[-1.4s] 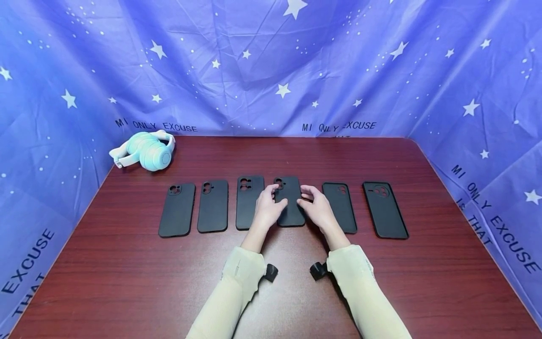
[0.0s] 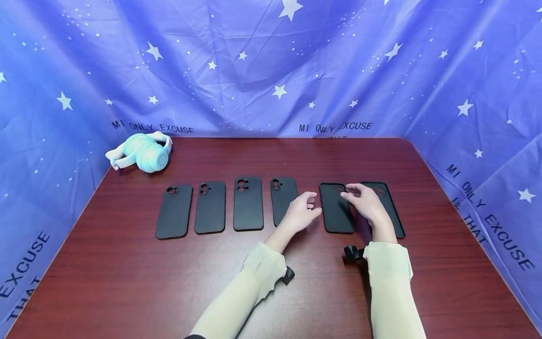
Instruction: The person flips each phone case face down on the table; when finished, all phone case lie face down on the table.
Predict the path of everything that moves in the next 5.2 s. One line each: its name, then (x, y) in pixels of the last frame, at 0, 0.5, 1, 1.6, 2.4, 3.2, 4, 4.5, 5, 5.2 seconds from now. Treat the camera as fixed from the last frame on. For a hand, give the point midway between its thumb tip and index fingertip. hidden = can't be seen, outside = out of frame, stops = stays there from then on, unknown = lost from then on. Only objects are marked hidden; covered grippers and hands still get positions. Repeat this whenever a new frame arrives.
black phone case with small camera cutout: (337, 208) (332, 208) (329, 203) (327, 198) (321, 195) stops
left hand: (323, 202) (327, 202) (325, 198) (321, 190) (317, 187) (318, 187) (319, 187) (320, 190) stops
right hand: (348, 190) (344, 193) (341, 189) (337, 188) (330, 186) (327, 184) stops

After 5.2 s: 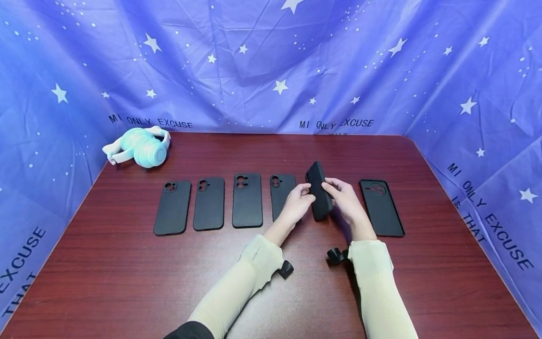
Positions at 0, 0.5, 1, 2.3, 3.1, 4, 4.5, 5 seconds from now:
black phone case with wide camera cutout: (382, 207) (382, 207) (382, 207) (382, 207) (382, 207) (382, 207) (376, 208) (370, 207)
left hand: (317, 191) (317, 190) (317, 189) (317, 189) (338, 197) (358, 204) (363, 203) (364, 202)
right hand: (326, 181) (330, 183) (333, 187) (333, 189) (375, 182) (399, 197) (392, 198) (386, 200)

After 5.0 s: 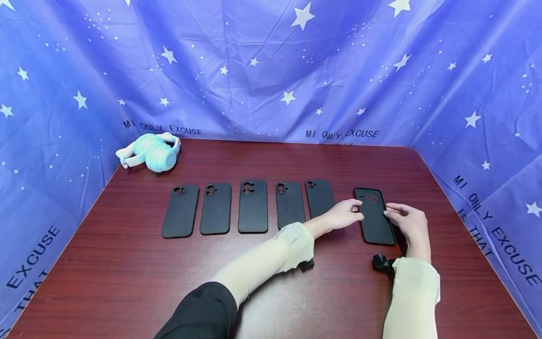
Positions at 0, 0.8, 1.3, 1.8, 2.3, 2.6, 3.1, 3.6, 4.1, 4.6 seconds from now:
black phone case with wide camera cutout: (374, 216) (372, 213) (367, 209) (359, 204) (356, 200) (357, 200) (358, 199) (360, 200) stops
left hand: (369, 210) (366, 208) (362, 204) (356, 197) (357, 193) (358, 194) (361, 195) (362, 201) (358, 203) (359, 204)
right hand: (391, 209) (389, 207) (382, 203) (372, 199) (364, 196) (363, 194) (364, 194) (367, 195) (372, 198) (376, 199)

